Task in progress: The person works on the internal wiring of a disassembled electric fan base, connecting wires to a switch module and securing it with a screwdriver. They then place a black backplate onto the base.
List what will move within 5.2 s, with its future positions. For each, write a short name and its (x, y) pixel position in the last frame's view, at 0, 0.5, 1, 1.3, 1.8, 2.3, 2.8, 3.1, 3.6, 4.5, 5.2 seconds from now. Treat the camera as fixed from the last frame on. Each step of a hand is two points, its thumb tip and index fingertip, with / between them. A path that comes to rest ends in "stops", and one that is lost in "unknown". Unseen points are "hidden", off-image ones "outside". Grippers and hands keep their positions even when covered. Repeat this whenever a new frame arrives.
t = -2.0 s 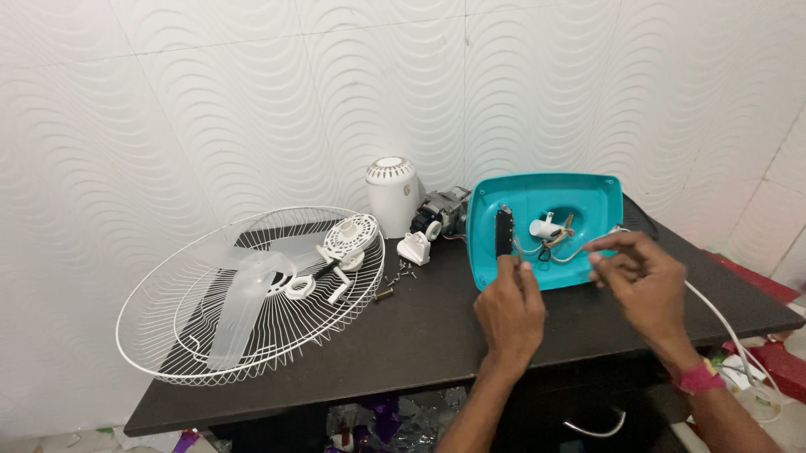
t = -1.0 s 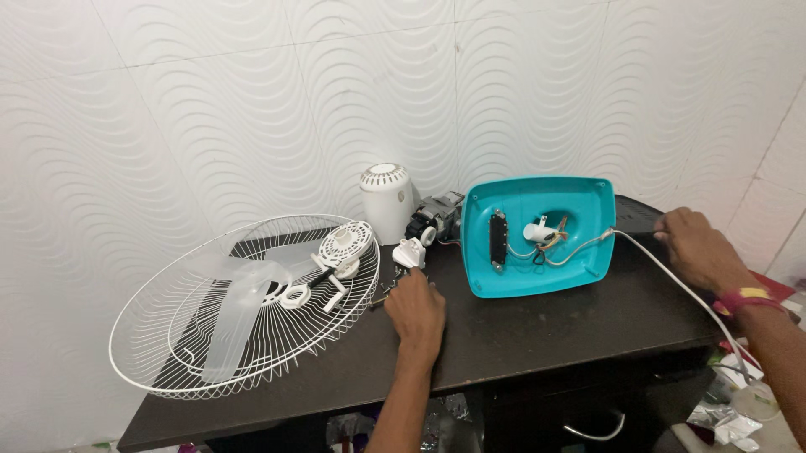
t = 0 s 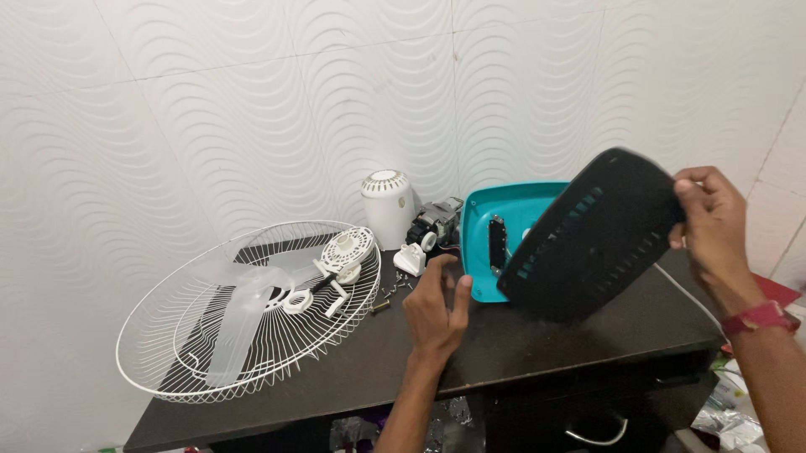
black fan backplate: (592, 235) (526, 255) (520, 247) (544, 252) (518, 255) (529, 257) (537, 259) (538, 252) (536, 238) (529, 242) (526, 247)
teal fan base with motor: (510, 229) (510, 229) (510, 229) (510, 229) (510, 229) (510, 229) (510, 229) (510, 229) (458, 199) (449, 217) (504, 190)
left hand: (467, 271)/(455, 258) (480, 288)/(475, 281) (480, 297)/(474, 290) (485, 297)/(478, 285) (455, 272)/(448, 271) (460, 281)/(446, 265) (468, 286)/(450, 251) (469, 284)/(449, 245) (468, 261)/(450, 216) (458, 250)/(446, 223) (460, 254)/(443, 229)
right hand: (684, 182)/(673, 185) (551, 201)/(552, 165) (580, 271)/(583, 246) (595, 235)/(593, 205) (583, 248)/(591, 206) (596, 284)/(599, 268) (599, 270)/(614, 254) (605, 261)/(621, 244) (597, 252)/(613, 230) (589, 250)/(604, 223) (583, 251)/(601, 219)

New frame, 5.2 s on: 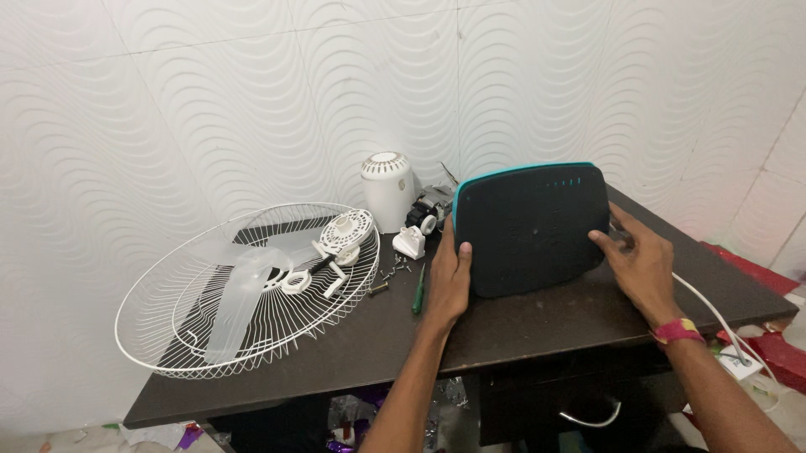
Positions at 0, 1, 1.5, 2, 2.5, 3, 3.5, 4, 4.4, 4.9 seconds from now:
black fan backplate: (533, 232) (527, 237) (528, 239) (523, 238) (522, 240) (519, 242) (512, 241) (510, 243) (511, 249) (516, 251)
teal fan base with motor: (516, 169) (485, 180) (500, 178) (486, 182) (490, 181) (487, 184) (481, 182) (447, 188) (500, 185) (500, 187)
white power cord: (701, 297) (701, 297) (701, 297) (701, 297) (701, 297) (701, 297) (698, 306) (721, 307) (709, 316) (710, 318)
left hand: (466, 237)/(449, 213) (472, 235)/(469, 234) (476, 237)/(472, 237) (469, 234)/(459, 240) (471, 235)/(458, 247) (461, 233)/(452, 240) (450, 230)/(449, 234) (429, 227)/(449, 242) (430, 228)/(447, 247) (443, 229)/(448, 232)
right hand: (590, 236)/(610, 204) (587, 239)/(607, 210) (587, 239)/(605, 206) (574, 251)/(602, 206) (574, 254)/(600, 214) (574, 255)/(594, 207) (597, 236)/(591, 218) (611, 237)/(611, 227) (610, 246)/(604, 233) (594, 255)/(595, 229)

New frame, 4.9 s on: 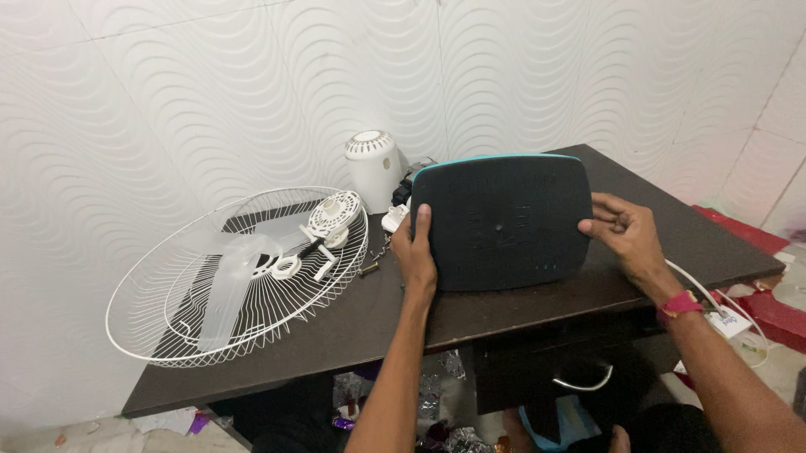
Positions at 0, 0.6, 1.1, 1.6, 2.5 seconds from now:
teal fan base with motor: (479, 159) (462, 160) (461, 158) (450, 152) (458, 149)
left hand: (424, 206)/(431, 209) (457, 214)/(432, 201) (456, 213)/(426, 197) (417, 203)/(432, 208) (411, 206)/(425, 200)

